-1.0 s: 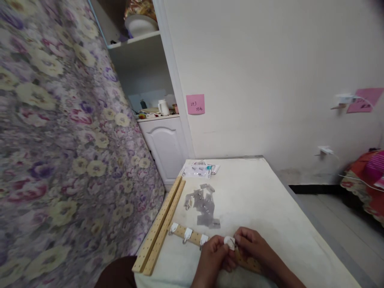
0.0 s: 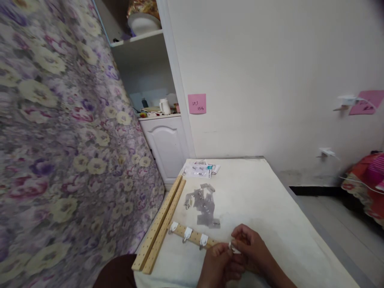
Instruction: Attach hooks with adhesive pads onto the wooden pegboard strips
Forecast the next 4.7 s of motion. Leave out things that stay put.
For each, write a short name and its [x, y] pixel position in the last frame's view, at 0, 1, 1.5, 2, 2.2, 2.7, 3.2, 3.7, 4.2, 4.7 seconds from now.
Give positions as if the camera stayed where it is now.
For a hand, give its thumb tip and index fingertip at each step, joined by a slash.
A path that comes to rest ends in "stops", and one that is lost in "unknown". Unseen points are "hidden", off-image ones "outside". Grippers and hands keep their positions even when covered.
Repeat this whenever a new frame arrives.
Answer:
white adhesive hook: [234, 249] [232, 249] [239, 264] [239, 259] [240, 259] [241, 257] [242, 257] [242, 258] stops
right hand: [232, 243]/[235, 240] [230, 248]/[234, 248] [242, 263]/[235, 261] [243, 253]/[237, 255] [243, 251]/[238, 254] [245, 251]/[241, 253] [255, 234]/[252, 237] [245, 253]/[243, 253] stops

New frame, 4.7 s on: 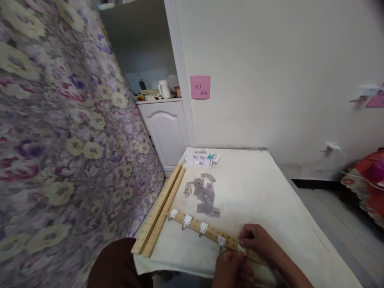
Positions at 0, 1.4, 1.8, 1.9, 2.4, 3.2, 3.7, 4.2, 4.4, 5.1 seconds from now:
left hand: [245, 250]/[244, 260] [239, 259]/[237, 266] [224, 255]/[218, 255] [222, 256]/[219, 255] [221, 250]/[220, 254] [221, 250]/[222, 253] [219, 251]/[221, 253] [220, 251]/[222, 253] [219, 252]/[222, 253] [222, 257]/[222, 259]
right hand: [242, 243]/[243, 242] [241, 240]/[241, 236] [224, 244]/[222, 238] [223, 243]/[221, 240] [225, 237]/[224, 237] [224, 235]/[223, 236] [223, 235]/[223, 237] [223, 236]/[222, 236] [223, 234]/[222, 236] [229, 230]/[229, 234]

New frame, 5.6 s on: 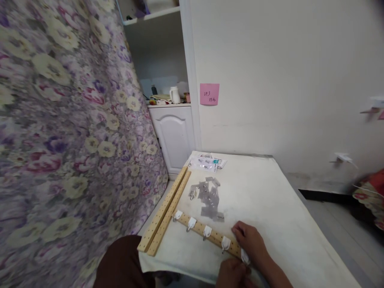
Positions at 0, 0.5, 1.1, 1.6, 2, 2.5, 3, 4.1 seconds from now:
white adhesive hook: [193, 194] [193, 194] [193, 194] [193, 194] [193, 194] [193, 191] [197, 199] [250, 257]
left hand: [248, 264]/[250, 275] [248, 260]/[249, 268] [246, 258]/[250, 270] [246, 265]/[247, 274] [209, 222]/[212, 226] [192, 196]/[193, 196] [195, 200]/[196, 204] [240, 239]/[242, 246]
right hand: [235, 229]/[236, 236] [245, 249]/[244, 249] [245, 252]/[245, 249] [246, 243]/[246, 246] [249, 241]/[248, 244] [246, 238]/[247, 241] [248, 228]/[246, 231] [249, 251]/[249, 243]

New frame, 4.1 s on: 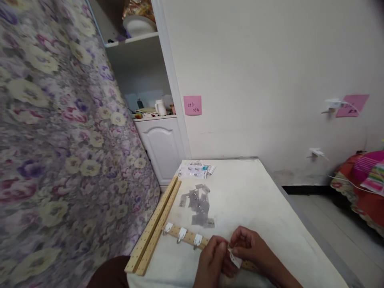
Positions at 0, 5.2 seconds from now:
white adhesive hook: [235, 258] [254, 261]
left hand: [225, 242]/[229, 248] [257, 270]/[262, 279]
right hand: [233, 252]/[235, 245] [256, 264]/[250, 255]

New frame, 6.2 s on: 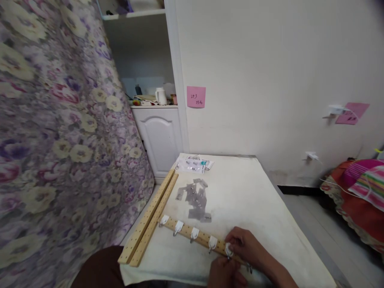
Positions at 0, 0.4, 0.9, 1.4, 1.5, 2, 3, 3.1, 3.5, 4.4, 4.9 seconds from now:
left hand: [238, 259]/[239, 266] [235, 258]/[238, 266] [236, 261]/[238, 267] [233, 271]/[234, 279] [233, 270]/[233, 276] [235, 259]/[235, 268] [236, 255]/[237, 265] [236, 255]/[237, 265] [233, 260]/[237, 267] [229, 273]/[230, 279] [210, 254]/[213, 259]
right hand: [236, 249]/[228, 245] [233, 250]/[228, 246] [231, 253]/[228, 244] [231, 237]/[231, 236] [232, 235]/[232, 235] [228, 248]/[226, 245] [230, 247]/[227, 245] [229, 249]/[227, 244] [228, 250]/[228, 245] [217, 242]/[215, 237] [213, 242]/[213, 239]

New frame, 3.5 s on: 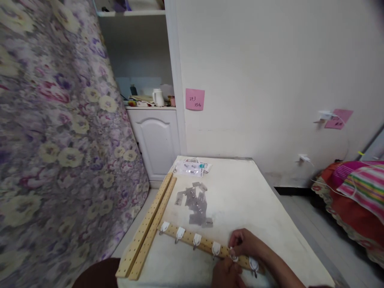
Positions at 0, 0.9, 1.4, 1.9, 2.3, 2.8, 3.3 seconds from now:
left hand: [238, 266]/[242, 273] [234, 279]/[236, 285] [215, 261]/[218, 265] [215, 255]/[220, 263] [216, 255]/[218, 259] [216, 256]/[219, 260] [215, 259]/[217, 261]
right hand: [233, 255]/[232, 250] [221, 248]/[219, 243] [217, 248]/[216, 245] [218, 246]/[216, 244] [217, 246]/[216, 245] [217, 247]/[217, 244] [217, 240]/[217, 243]

